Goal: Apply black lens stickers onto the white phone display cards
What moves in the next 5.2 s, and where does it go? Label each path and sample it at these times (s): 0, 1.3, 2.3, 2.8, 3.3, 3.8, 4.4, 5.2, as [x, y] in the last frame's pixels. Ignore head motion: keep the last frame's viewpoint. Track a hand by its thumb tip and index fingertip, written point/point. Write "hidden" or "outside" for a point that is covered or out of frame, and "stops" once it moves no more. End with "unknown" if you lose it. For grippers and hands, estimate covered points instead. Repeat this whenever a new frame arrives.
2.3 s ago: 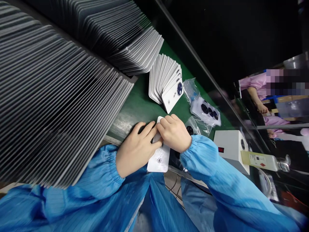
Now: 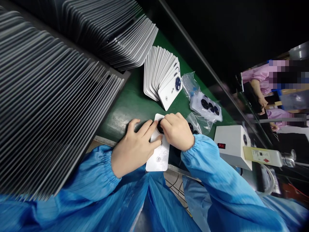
left hand: [155, 144]/[161, 137] [155, 144]/[161, 137] [151, 141]/[153, 135] unknown

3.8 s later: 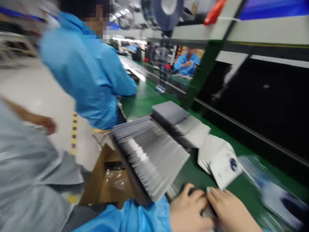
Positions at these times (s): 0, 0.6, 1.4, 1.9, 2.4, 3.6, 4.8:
left hand: [209, 224]/[210, 210] [209, 223]/[216, 218] [209, 223]/[218, 220] [209, 222]/[217, 221] [209, 221]/[218, 221] [210, 224]/[219, 218] [212, 229]/[215, 219]
right hand: [219, 203]/[206, 202] [213, 200]/[210, 199] [222, 206]/[224, 209] [217, 203]/[217, 207] [222, 200]/[221, 203] [216, 202]/[215, 205] [221, 205]/[212, 205]

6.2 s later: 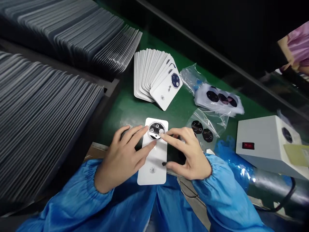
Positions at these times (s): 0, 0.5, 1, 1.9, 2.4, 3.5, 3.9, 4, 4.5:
small black lens sticker: [164, 164] [180, 136] [180, 148] [164, 166] [164, 171] [170, 171] [173, 171] [172, 180] [173, 170]
left hand: [145, 149]/[155, 143] [144, 149]/[156, 143] [144, 148]/[156, 140] [167, 169]/[165, 170] [165, 171]/[162, 174] [177, 171]/[172, 171] [180, 178]/[172, 171] [172, 176]/[170, 174] [169, 168]/[172, 174]
right hand: [167, 165]/[163, 138] [184, 139]/[180, 137] [179, 145]/[175, 130] [166, 168]/[164, 165] [181, 188]/[170, 182] [176, 178]/[170, 176] [175, 177]/[172, 180] [180, 183]/[176, 188] [175, 173]/[173, 172]

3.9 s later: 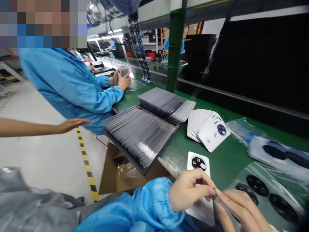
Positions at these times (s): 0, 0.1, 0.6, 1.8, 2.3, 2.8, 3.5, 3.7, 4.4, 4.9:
small black lens sticker: [214, 191] [212, 195] [214, 188] [193, 172] [197, 172] [196, 171] [194, 161] [193, 161] [193, 161] hidden
left hand: [219, 192]/[213, 193] [212, 192]/[211, 192] [211, 186]/[213, 192] [192, 163]/[185, 178] [195, 164]/[197, 175] [196, 162]/[189, 178] [188, 171]/[190, 168] [189, 171]/[190, 167] [189, 172]/[191, 167] [190, 175]/[190, 167]
right hand: [217, 202]/[213, 198] [220, 203]/[216, 199] [215, 192]/[213, 185] [196, 179]/[195, 169] [200, 175]/[199, 172] [197, 174]/[194, 169] [197, 161]/[196, 161] [195, 160]/[194, 162] [194, 159]/[194, 163] [192, 158]/[194, 165]

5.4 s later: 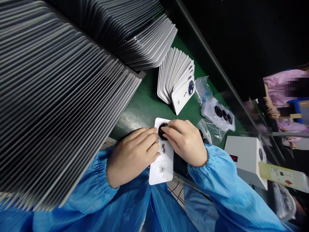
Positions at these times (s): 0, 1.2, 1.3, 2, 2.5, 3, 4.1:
right hand: [165, 132]/[162, 131] [169, 129]/[166, 131] [166, 129]/[164, 132] [163, 128]/[163, 135] [160, 130]/[163, 137] [176, 128]/[170, 130] [159, 131]/[161, 138]

